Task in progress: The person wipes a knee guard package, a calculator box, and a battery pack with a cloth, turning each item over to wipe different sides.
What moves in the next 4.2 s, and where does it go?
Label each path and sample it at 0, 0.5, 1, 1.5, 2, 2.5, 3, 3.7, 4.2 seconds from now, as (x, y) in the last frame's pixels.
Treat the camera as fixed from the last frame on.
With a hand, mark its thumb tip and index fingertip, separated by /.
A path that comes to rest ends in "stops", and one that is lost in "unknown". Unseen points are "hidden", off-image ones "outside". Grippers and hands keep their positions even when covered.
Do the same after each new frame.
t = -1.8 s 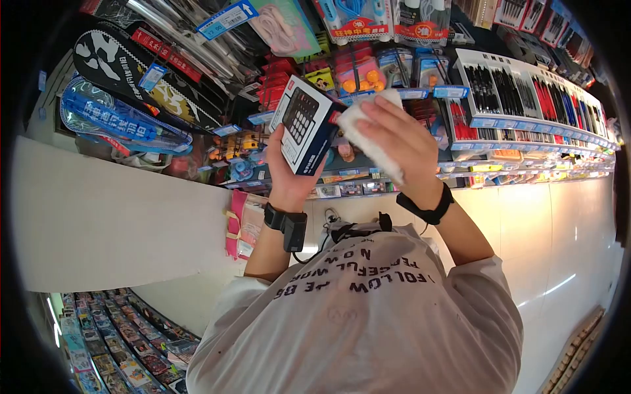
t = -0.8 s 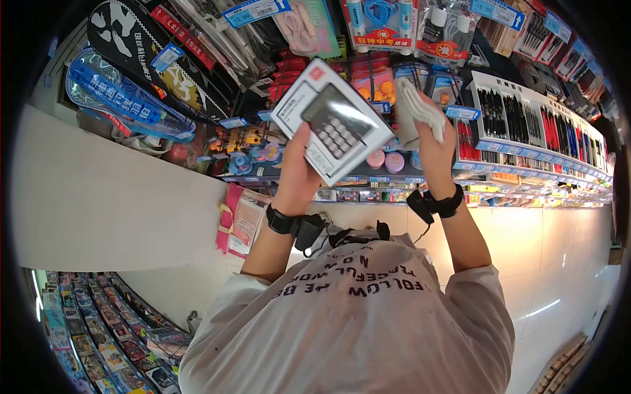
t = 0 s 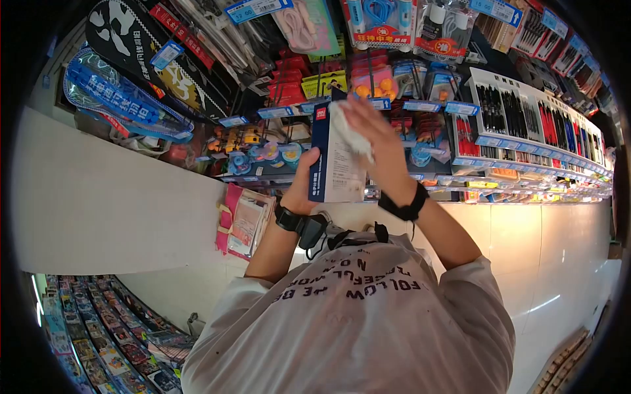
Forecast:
navy and white calculator box: (337, 153) (304, 153) (293, 144) (293, 153) (248, 150) (181, 162) (165, 170) (192, 145) (195, 131)
white wiping cloth: (350, 131) (321, 148) (342, 147) (354, 140) (302, 141) (234, 151) (223, 140) (244, 130) (240, 130)
left hand: (312, 147)/(347, 143) (264, 156)/(306, 133) (306, 140)/(291, 121) (295, 155)/(296, 143) (281, 169)/(268, 152) (229, 164)/(225, 147) (192, 175)/(191, 166) (220, 153)/(219, 146) (226, 139)/(228, 128)
right hand: (359, 145)/(346, 110) (329, 171)/(303, 158) (332, 150)/(330, 142) (338, 150)/(341, 135) (309, 143)/(294, 130) (241, 163)/(225, 160) (229, 147)/(216, 137) (238, 129)/(245, 123) (237, 128)/(243, 125)

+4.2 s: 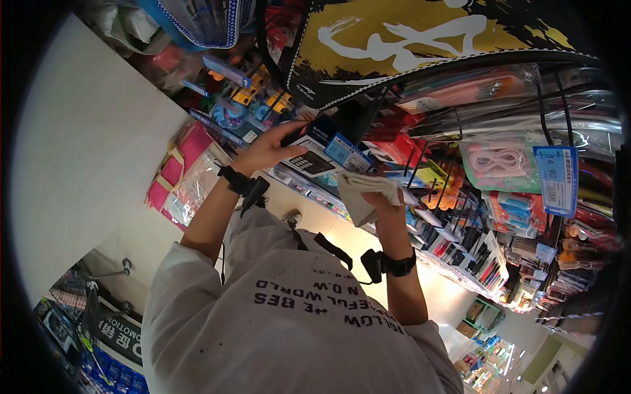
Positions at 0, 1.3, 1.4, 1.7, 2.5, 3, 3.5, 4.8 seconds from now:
navy and white calculator box: (315, 151) (360, 112) (359, 113) (360, 110) (361, 98) stops
white wiping cloth: (366, 193) (357, 184) (358, 182) (354, 181) (325, 233) (289, 203) (247, 127) (227, 122)
left hand: (307, 151)/(311, 122) (351, 110)/(345, 95) (337, 114)/(345, 101) (338, 111)/(343, 100) (271, 128)/(277, 118) (235, 78)/(235, 70) (259, 53)/(264, 45) (206, 115)/(215, 107)
right hand: (368, 190)/(367, 179) (360, 181)/(361, 171) (360, 179)/(360, 170) (356, 178)/(355, 169) (329, 235)/(332, 216) (285, 201)/(280, 179) (242, 124)/(255, 93) (232, 113)/(229, 109)

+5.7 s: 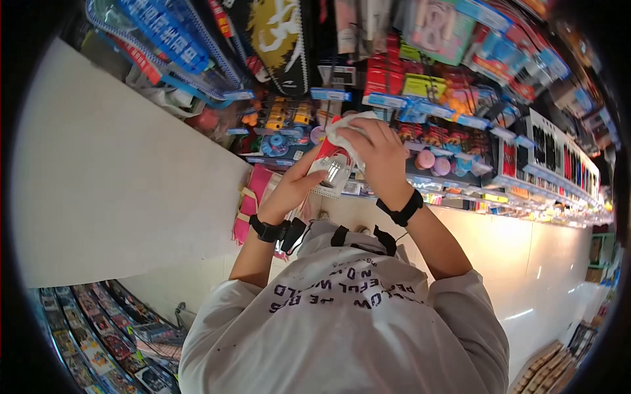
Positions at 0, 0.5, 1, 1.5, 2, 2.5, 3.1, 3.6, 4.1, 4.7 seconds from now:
white wiping cloth: (350, 133) (437, 158) (442, 183) (441, 174) (430, 179) (445, 165) (431, 166) (425, 172) (427, 182) (439, 184)
red and white blister pack: (333, 158) (398, 171) (398, 173) (401, 168) (410, 161) (413, 162) (405, 159) (405, 153) (409, 151) (411, 149)
left hand: (327, 174)/(329, 142) (388, 184)/(390, 154) (379, 192)/(396, 162) (386, 190)/(399, 158) (404, 197)/(406, 149) (403, 192)/(410, 153) (397, 184)/(407, 145) (399, 175)/(403, 143) (391, 157)/(404, 149) (391, 151)/(412, 147)
right hand: (355, 149)/(345, 131) (437, 167)/(438, 152) (440, 200)/(435, 187) (442, 185)/(442, 167) (429, 182)/(431, 168) (443, 169)/(446, 153) (431, 176)/(433, 158) (427, 176)/(427, 160) (429, 194)/(426, 177) (435, 192)/(434, 175)

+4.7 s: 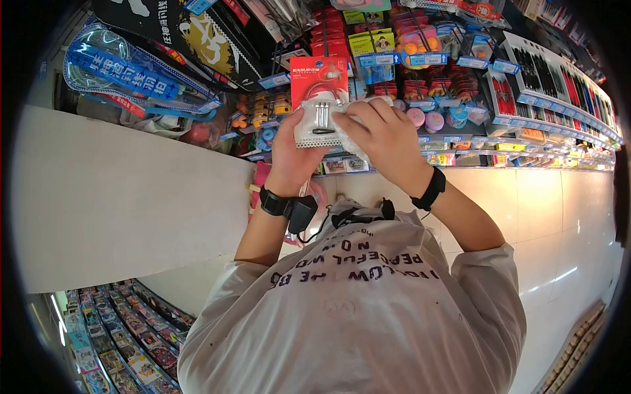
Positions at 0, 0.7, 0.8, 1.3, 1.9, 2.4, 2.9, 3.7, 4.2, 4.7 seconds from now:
white wiping cloth: (356, 125) (335, 148) (342, 148) (344, 138) (315, 156) (328, 164) (341, 135) (343, 139) (336, 149) (326, 147)
red and white blister pack: (319, 101) (315, 104) (312, 105) (306, 104) (312, 103) (311, 106) (334, 111) (326, 105) (323, 104) (312, 111)
left hand: (296, 109)/(322, 99) (294, 106)/(326, 89) (288, 107)/(317, 89) (283, 106)/(315, 86) (274, 112)/(320, 97) (283, 108)/(319, 92) (308, 113)/(335, 109) (303, 110)/(327, 100) (298, 109)/(325, 102) (288, 110)/(318, 101)
right hand: (358, 136)/(343, 118) (346, 152)/(330, 137) (352, 150)/(338, 137) (352, 143)/(339, 127) (324, 152)/(314, 140) (337, 162)/(323, 151) (350, 137)/(337, 125) (353, 139)/(338, 120) (338, 149)/(321, 136) (331, 154)/(311, 143)

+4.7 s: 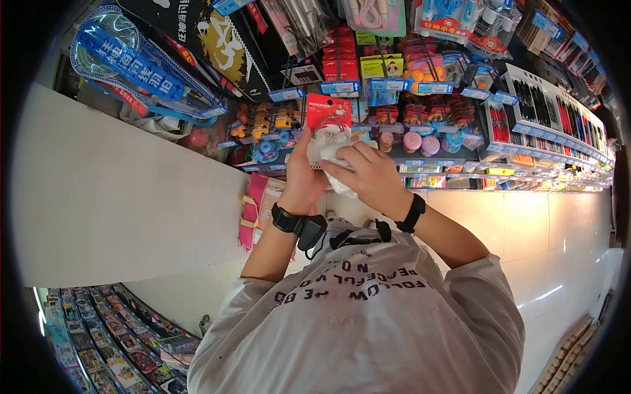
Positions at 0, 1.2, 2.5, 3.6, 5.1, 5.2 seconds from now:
white wiping cloth: (342, 168) (333, 152) (222, 161) (207, 163) (200, 178) (196, 171)
red and white blister pack: (328, 131) (332, 155) (231, 157) (215, 166) (192, 156) (194, 153)
left hand: (305, 128)/(334, 122) (303, 139)/(335, 135) (217, 151)/(231, 142) (193, 162)/(219, 153) (174, 157)/(192, 138) (178, 156)/(196, 138)
right hand: (345, 175)/(328, 164) (340, 157)/(324, 138) (235, 173)/(214, 153) (213, 168)/(198, 164) (203, 186)/(194, 182) (202, 183)/(190, 180)

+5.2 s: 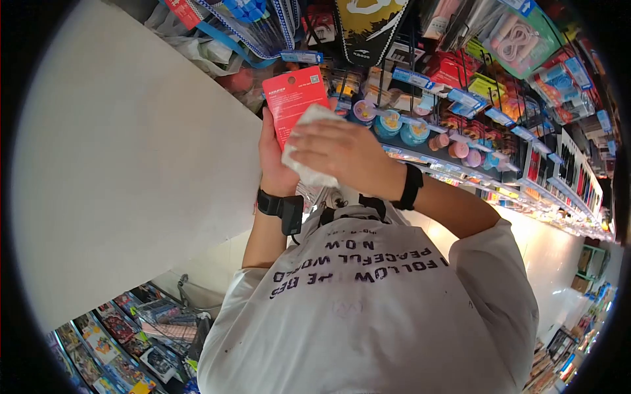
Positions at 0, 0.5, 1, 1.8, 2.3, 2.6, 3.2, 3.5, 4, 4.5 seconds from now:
white wiping cloth: (312, 146) (309, 118) (292, 153) (302, 142) (311, 111) (297, 139) (328, 87) (316, 73) (313, 77) (310, 79)
red and white blister pack: (299, 113) (295, 116) (294, 117) (274, 115) (292, 119) (280, 115) (281, 112) (285, 93) (305, 58) (308, 58)
left hand: (264, 109)/(308, 92) (258, 110)/(295, 91) (267, 108)/(298, 97) (245, 109)/(274, 91) (258, 109)/(290, 95) (255, 107)/(287, 94) (272, 108)/(277, 101) (281, 90)/(276, 85) (300, 69)/(297, 60) (302, 62)/(298, 52)
right hand: (320, 167)/(299, 158) (316, 138)/(290, 124) (298, 170)/(270, 163) (313, 156)/(285, 151) (327, 126)/(299, 119) (308, 151)/(284, 146) (324, 87)/(325, 81) (313, 74)/(312, 55) (315, 73)/(317, 70) (311, 78)/(310, 71)

